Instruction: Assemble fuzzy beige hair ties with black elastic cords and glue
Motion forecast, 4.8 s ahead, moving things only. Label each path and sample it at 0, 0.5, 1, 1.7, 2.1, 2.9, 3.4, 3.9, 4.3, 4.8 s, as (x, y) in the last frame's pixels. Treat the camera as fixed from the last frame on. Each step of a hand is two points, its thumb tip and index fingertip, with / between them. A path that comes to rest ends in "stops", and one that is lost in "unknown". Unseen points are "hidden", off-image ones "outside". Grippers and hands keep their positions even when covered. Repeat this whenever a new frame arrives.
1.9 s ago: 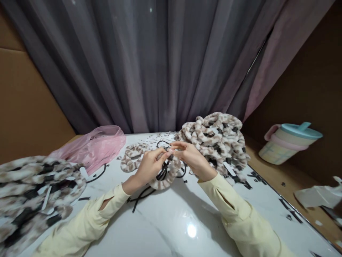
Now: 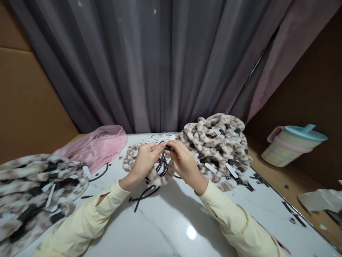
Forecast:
fuzzy beige spotted hair tie with black cord wrap: (162, 170) (161, 168) (165, 171) (171, 162) (170, 164) (175, 187) (182, 201) (185, 207) (183, 207) (177, 210)
left hand: (167, 142)/(157, 155) (164, 142)/(156, 154) (167, 148)/(162, 159) (171, 159)/(172, 162) (168, 153)/(168, 156) (166, 185)/(176, 176) (174, 200)/(182, 190) (170, 214)/(184, 203) (175, 202)/(184, 205) (182, 203)/(177, 214)
right hand: (172, 150)/(165, 146) (168, 156)/(158, 159) (171, 144)/(171, 147) (171, 150)/(172, 148) (175, 156)/(167, 155) (180, 183)/(177, 183) (195, 200)/(185, 199) (186, 209)/(184, 209) (193, 203)/(184, 206) (192, 203)/(184, 210)

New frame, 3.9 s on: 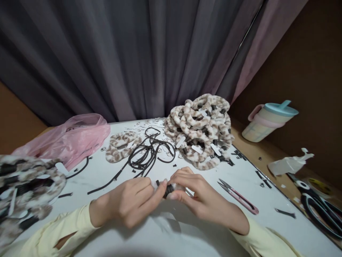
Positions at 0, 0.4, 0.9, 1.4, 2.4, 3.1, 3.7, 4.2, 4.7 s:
fuzzy beige spotted hair tie with black cord wrap: (169, 191) (167, 192) (162, 195) (160, 199) (163, 193) (152, 201) (154, 199) (162, 197) (163, 197)
left hand: (155, 200)/(168, 188) (159, 188)/(168, 190) (167, 188)/(162, 199) (168, 187)/(163, 195) (166, 188)/(163, 197) (166, 175)/(156, 193) (166, 183)/(154, 200) (167, 188)/(162, 209) (167, 188)/(166, 200)
right hand: (169, 194)/(168, 194) (177, 186)/(168, 190) (176, 186)/(169, 194) (177, 187)/(167, 189) (175, 189)/(170, 190) (168, 188)/(163, 181) (177, 190)/(165, 182) (177, 188)/(167, 182) (175, 187)/(169, 187)

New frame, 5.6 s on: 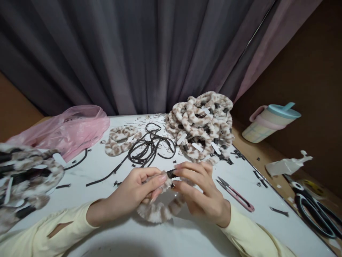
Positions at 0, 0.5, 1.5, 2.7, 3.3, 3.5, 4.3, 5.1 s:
fuzzy beige spotted hair tie with black cord wrap: (161, 200) (162, 202) (168, 186) (153, 197) (164, 167) (167, 169) (163, 176) (162, 179)
left hand: (168, 176)/(157, 192) (170, 177)/(157, 194) (170, 183)/(166, 194) (177, 175)/(176, 182) (170, 158)/(170, 164) (171, 162)/(173, 166) (171, 161)/(168, 172) (173, 164)/(171, 171)
right hand: (184, 186)/(174, 186) (184, 185)/(174, 186) (180, 178)/(168, 174) (171, 184)/(170, 171) (160, 184)/(171, 200) (163, 183)/(172, 200) (174, 177)/(168, 178) (177, 182)/(172, 181)

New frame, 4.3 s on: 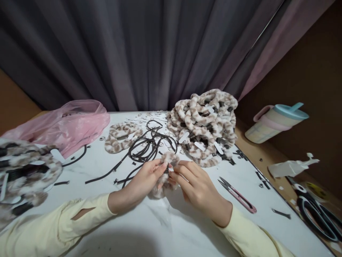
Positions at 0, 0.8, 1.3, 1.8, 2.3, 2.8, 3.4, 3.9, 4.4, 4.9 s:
fuzzy beige spotted hair tie with black cord wrap: (165, 176) (164, 179) (165, 172) (177, 169) (182, 170) (185, 169) (183, 166) (185, 168) stops
small white glue bottle: (289, 168) (289, 168) (289, 168) (289, 168) (289, 168) (289, 168) (289, 168) (289, 168) (293, 167) (296, 166)
left hand: (174, 161)/(170, 172) (176, 164)/(173, 171) (172, 161)/(173, 160) (178, 171)/(174, 177) (172, 172)/(170, 182) (172, 172)/(168, 181) (172, 166)/(167, 173) stops
right hand: (177, 178)/(170, 178) (180, 183)/(174, 181) (174, 169)/(174, 169) (163, 178)/(169, 195) (172, 180)/(176, 196) (174, 180)/(177, 193) (173, 182)/(172, 181) (236, 148)/(236, 155) unknown

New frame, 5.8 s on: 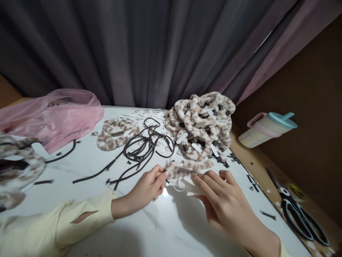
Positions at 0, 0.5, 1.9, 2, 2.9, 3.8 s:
small white glue bottle: (191, 186) (190, 186) (189, 187) (190, 187) (190, 188) (231, 189)
right hand: (201, 190)/(191, 181) (200, 189)/(191, 182) (198, 189)/(191, 190) (198, 189)/(191, 190) (198, 190)/(191, 189) (226, 192)/(222, 184)

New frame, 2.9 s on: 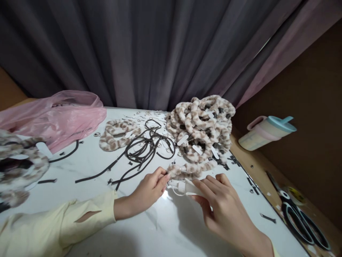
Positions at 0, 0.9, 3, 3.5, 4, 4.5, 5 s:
fuzzy beige spotted hair tie with black cord wrap: (187, 171) (186, 171) hidden hidden (202, 172) (178, 161) (193, 151)
small white glue bottle: (191, 188) (231, 190) outside stops
pink thread snips: (239, 204) (239, 204) (239, 204) (239, 204) (239, 204) (231, 196) (245, 169)
right hand: (199, 191)/(192, 191) (226, 194)/(222, 185) (154, 158)/(164, 167) (157, 142)/(155, 153) unknown

